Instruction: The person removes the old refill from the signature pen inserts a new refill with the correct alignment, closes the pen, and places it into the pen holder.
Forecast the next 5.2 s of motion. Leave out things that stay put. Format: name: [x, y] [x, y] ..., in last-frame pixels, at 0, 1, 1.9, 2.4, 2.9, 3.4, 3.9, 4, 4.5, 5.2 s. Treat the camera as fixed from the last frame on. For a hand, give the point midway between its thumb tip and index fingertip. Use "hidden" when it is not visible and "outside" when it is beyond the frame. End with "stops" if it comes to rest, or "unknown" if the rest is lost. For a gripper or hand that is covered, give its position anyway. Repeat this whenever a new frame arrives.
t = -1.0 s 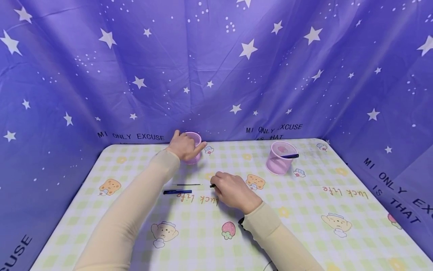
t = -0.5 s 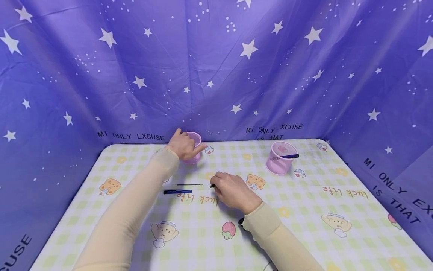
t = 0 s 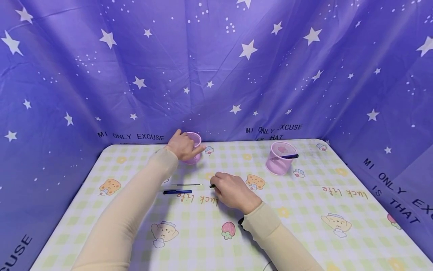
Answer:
left hand: [201, 150] [198, 154] [193, 156] [192, 156] stops

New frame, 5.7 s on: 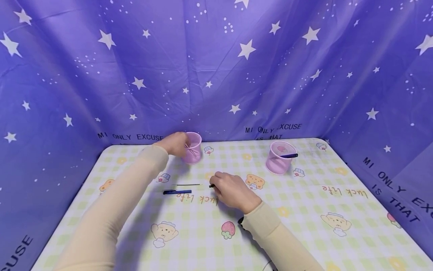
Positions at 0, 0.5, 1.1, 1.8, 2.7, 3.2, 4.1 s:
left hand: [192, 150] [190, 139] [194, 139] [195, 143] [196, 146] [197, 144] [187, 138]

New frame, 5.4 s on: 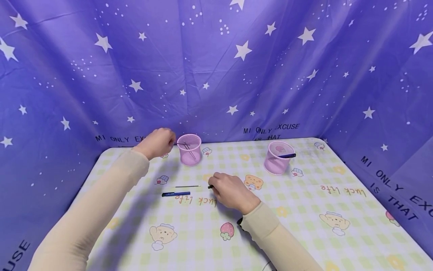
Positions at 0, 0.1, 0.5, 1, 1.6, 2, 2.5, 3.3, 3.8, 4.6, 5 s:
thin pen refill: [183, 144] [183, 145] [184, 146] [186, 154] [191, 166] [193, 172] [195, 178] [195, 181] [193, 182] [192, 186] [194, 189]
left hand: [175, 146] [176, 146] [179, 146] [181, 156] [186, 168] [188, 175] [190, 180] [191, 182] [193, 183] [193, 186] [196, 188]

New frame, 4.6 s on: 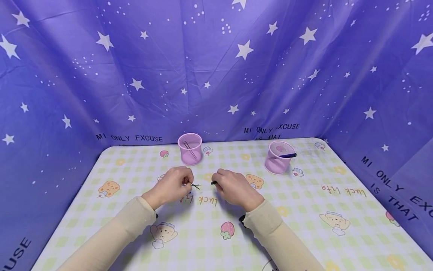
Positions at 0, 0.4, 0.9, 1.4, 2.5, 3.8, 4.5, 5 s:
thin pen refill: [193, 185] [195, 188] [199, 190] [201, 190] [196, 185] [200, 181] [199, 184] [203, 184]
left hand: [194, 185] [196, 188] [202, 188] [206, 190] [202, 183] [201, 184] [201, 187] [203, 188]

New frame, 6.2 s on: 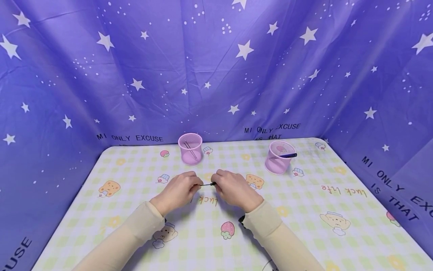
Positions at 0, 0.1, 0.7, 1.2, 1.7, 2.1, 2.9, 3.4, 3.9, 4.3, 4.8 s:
left hand: [206, 187] [207, 188] [210, 187] [210, 186] [208, 186] [208, 185] [209, 186] [209, 186] [207, 184] [200, 178] [190, 180]

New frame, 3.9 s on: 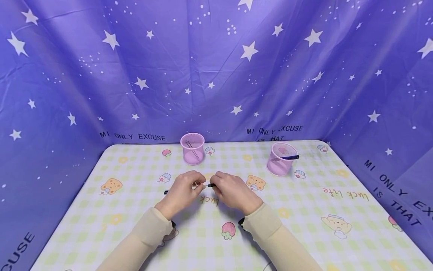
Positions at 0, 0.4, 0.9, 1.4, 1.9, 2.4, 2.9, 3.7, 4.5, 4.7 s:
blue pen barrel: [166, 192] [166, 192] [166, 192] [166, 192] [166, 192] [186, 191] [185, 191] [184, 193] [185, 191] [187, 190]
left hand: [209, 185] [202, 178] [192, 179] [190, 186] [190, 191] stops

